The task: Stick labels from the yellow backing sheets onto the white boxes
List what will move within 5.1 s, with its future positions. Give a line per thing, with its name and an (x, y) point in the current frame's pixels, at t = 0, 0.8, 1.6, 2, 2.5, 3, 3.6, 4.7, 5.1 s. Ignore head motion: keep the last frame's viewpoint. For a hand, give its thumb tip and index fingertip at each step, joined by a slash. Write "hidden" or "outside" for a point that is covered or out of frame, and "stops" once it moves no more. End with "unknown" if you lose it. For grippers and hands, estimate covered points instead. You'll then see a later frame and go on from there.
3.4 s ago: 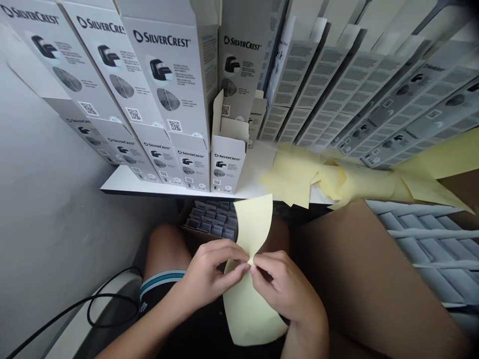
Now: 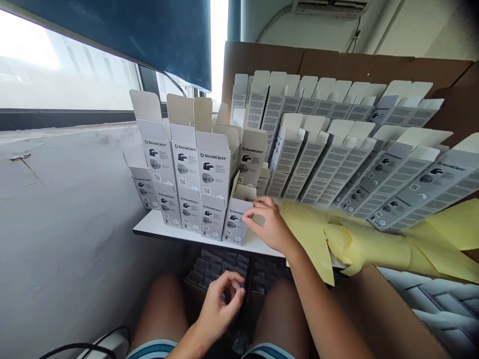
white SilverCrest box: (238, 216) (263, 253) (271, 250) (274, 232) (280, 232) (280, 233) (279, 234) (280, 246) (296, 232)
left hand: (242, 286)/(242, 283) (258, 294)/(238, 240) (266, 299)/(276, 279) (276, 288)/(281, 256) (281, 285)/(286, 254) (279, 285)/(286, 253) (279, 286)/(285, 257) (274, 284)/(286, 268) (271, 263)/(293, 267)
right hand: (245, 218)/(243, 221) (300, 276)/(297, 284) (308, 280)/(303, 287) (291, 287)/(281, 281) (292, 298)/(285, 289) (285, 294)/(278, 287) (287, 302)/(278, 292) (288, 290)/(279, 289) (293, 257)/(330, 222)

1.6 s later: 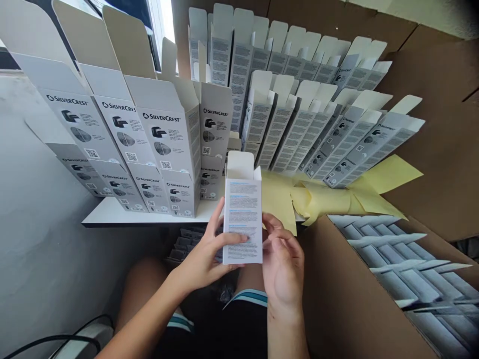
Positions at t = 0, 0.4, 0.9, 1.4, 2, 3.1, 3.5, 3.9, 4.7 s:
white SilverCrest box: (242, 217) (244, 200) (249, 199) (249, 200) (248, 202) (250, 212) (266, 198) (278, 192) (340, 150)
left hand: (240, 261)/(247, 242) (246, 250)/(249, 221) (250, 247)/(254, 219) (249, 247)/(254, 218) (249, 248)/(254, 221) (246, 246)/(256, 231) (245, 229)/(263, 229) (249, 221)/(257, 206) (252, 232)/(268, 213)
right hand: (274, 237)/(270, 244) (258, 248)/(247, 245) (259, 256)/(253, 250) (254, 254)/(247, 249) (256, 260)/(247, 254) (258, 250)/(249, 251) (263, 220)/(294, 184) (274, 198)/(309, 176) (325, 156)/(355, 152)

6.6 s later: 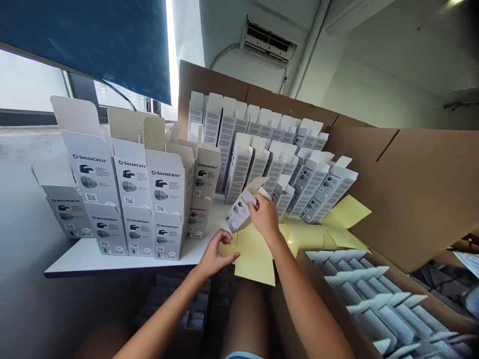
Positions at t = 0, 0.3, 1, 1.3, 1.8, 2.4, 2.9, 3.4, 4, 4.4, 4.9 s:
yellow backing sheet: (254, 254) (254, 254) (254, 254) (258, 248) (258, 286) (251, 289) (258, 288) (253, 292) (250, 292) (250, 292) (251, 297)
white SilverCrest box: (245, 207) (228, 233) (219, 226) stops
left hand: (238, 254)/(235, 241) (231, 252)/(218, 225) (218, 247)/(202, 227) (221, 279)/(209, 268) (242, 298)/(241, 290) (233, 295)/(221, 269) (239, 326)/(237, 305) (230, 327)/(227, 312) (231, 341)/(227, 337) (224, 342)/(229, 335) (221, 345)/(220, 333)
right hand: (251, 203)/(252, 208) (231, 233)/(228, 238) (258, 271)/(250, 262) (270, 283)/(258, 264) (261, 348)/(279, 302) outside outside outside outside outside outside

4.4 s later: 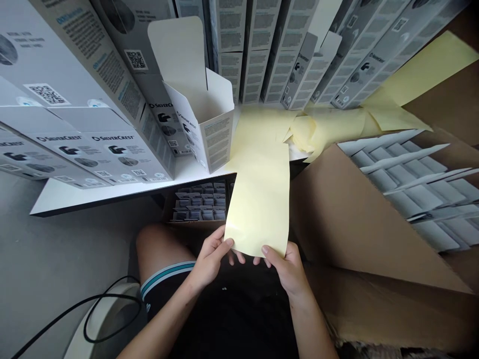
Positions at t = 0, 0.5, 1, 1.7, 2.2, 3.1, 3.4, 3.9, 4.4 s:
yellow backing sheet: (260, 201) (259, 206) (262, 208) (269, 209) (293, 224) (253, 251) (252, 252) (250, 244) (252, 249)
left hand: (236, 238)/(242, 230) (234, 238)/(234, 228) (235, 237)/(235, 233) (256, 239)/(260, 232) (258, 254)/(267, 247) (244, 263)/(249, 260) (243, 261)/(250, 264) (243, 261)/(250, 259) (242, 253)/(248, 257)
right hand: (261, 246)/(262, 263) (266, 246)/(270, 261) (268, 242)/(272, 258) (267, 241)/(262, 250) (260, 259)/(249, 259) (250, 264)/(264, 285) (251, 264)/(265, 282) (249, 262)/(264, 279) (251, 259)/(267, 277)

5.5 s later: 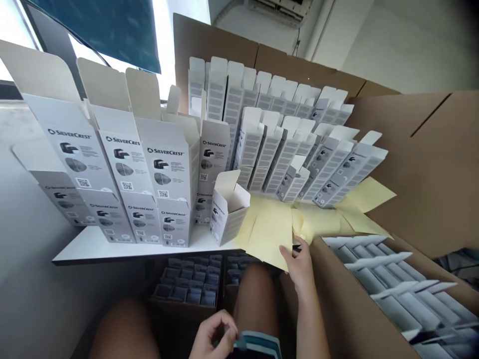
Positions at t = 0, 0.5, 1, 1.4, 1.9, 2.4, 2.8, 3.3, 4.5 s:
white SilverCrest box: (228, 213) (228, 213) (228, 213) (226, 217) (251, 233) (251, 235) (256, 217) (263, 214) (258, 215)
left hand: (236, 325)/(235, 342) (231, 293)/(232, 305) (222, 248)/(210, 228) (225, 244)/(209, 218) (237, 264)/(243, 240) (248, 287)/(258, 260) (261, 274)/(262, 235) (269, 269)/(272, 232) (261, 265)/(266, 235)
right hand: (282, 246)/(287, 237) (260, 278)/(255, 267) (262, 245)/(261, 250) (241, 236)/(239, 240) (265, 263)/(263, 268) (280, 279)/(278, 278) (282, 248)/(280, 256) (288, 267)/(283, 272) (276, 273)/(268, 268)

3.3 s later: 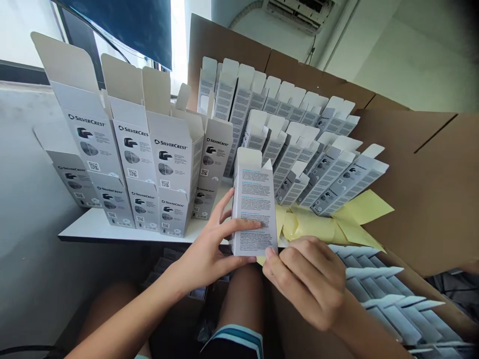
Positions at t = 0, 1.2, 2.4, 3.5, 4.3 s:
white SilverCrest box: (254, 209) (250, 211) (270, 220) (319, 160) (312, 157)
left hand: (255, 261)/(261, 226) (248, 256)/(255, 229) (256, 251)/(271, 245) (254, 245)/(253, 229) (253, 246)/(253, 230)
right hand: (271, 258)/(266, 263) (260, 264)/(254, 259) (279, 250)/(281, 210) (313, 179)/(312, 169) (300, 177)/(308, 164)

